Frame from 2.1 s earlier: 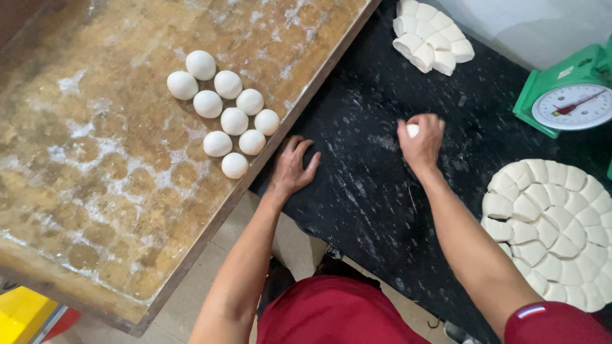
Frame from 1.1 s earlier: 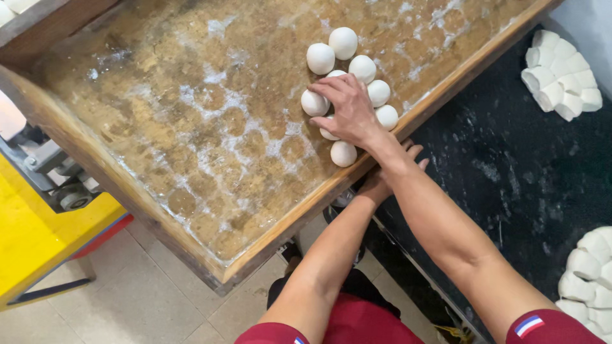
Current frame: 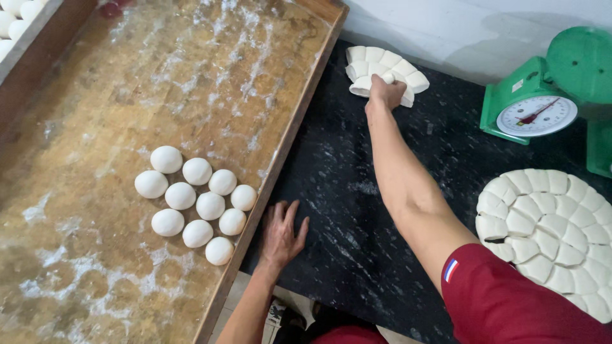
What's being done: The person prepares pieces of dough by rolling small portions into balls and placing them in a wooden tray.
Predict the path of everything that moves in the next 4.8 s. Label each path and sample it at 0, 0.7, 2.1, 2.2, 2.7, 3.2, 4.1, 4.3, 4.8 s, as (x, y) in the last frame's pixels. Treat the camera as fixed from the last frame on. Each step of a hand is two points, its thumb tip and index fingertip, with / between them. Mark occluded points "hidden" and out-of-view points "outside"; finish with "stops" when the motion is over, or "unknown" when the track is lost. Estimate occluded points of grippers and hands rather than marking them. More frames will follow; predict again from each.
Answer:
white dough piece: (386, 79) (356, 189) (349, 187) (347, 164) (340, 157) (286, 149) (125, 140) stops
white dough piece: (361, 87) (361, 87) (361, 87) (361, 87) (361, 87) (361, 87) (361, 87) (352, 86) (351, 127)
left hand: (307, 220)/(296, 201) (308, 221)/(300, 204) (307, 218)/(299, 203) (307, 218)/(299, 203) (302, 213)/(295, 196) (294, 206)/(278, 185) (285, 187)/(268, 170) (289, 184)/(272, 168) (291, 185)/(278, 171)
right hand: (376, 76)/(390, 81) (343, 187)/(351, 180) (333, 184)/(342, 179) (330, 160)/(341, 159) (326, 157)/(332, 156) (280, 168)/(279, 140) (325, 97)/(328, 91) (359, 85)/(368, 86) (343, 136)/(355, 112)

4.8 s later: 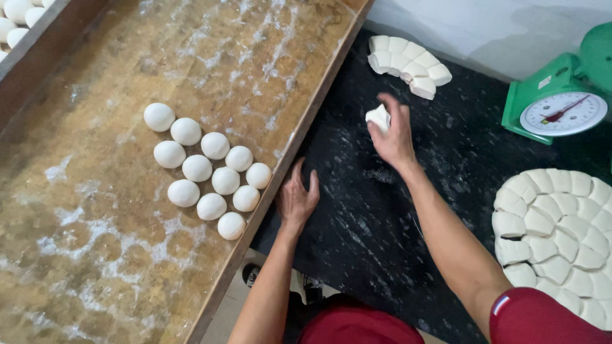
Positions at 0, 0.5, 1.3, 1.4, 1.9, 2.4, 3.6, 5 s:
white dough piece: (379, 118) (357, 162) (384, 142) (368, 138) (373, 142) (384, 137) (105, 139) (145, 138)
white dough piece: (423, 88) (423, 88) (423, 88) (423, 88) (423, 88) (423, 88) (423, 88) (369, 167)
right hand: (369, 128)/(383, 104) (344, 159)/(354, 154) (365, 139)/(379, 136) (350, 134)/(366, 131) (355, 138)/(369, 137) (368, 136)/(378, 136) (142, 142)/(118, 93) (359, 163)/(365, 153)

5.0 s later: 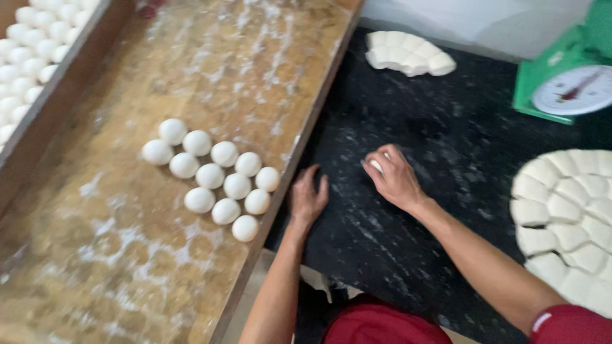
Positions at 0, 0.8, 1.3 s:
white dough piece: (377, 164) (363, 149) (368, 140)
right hand: (367, 161)/(372, 151) (345, 152)/(359, 143) (351, 142)/(364, 139)

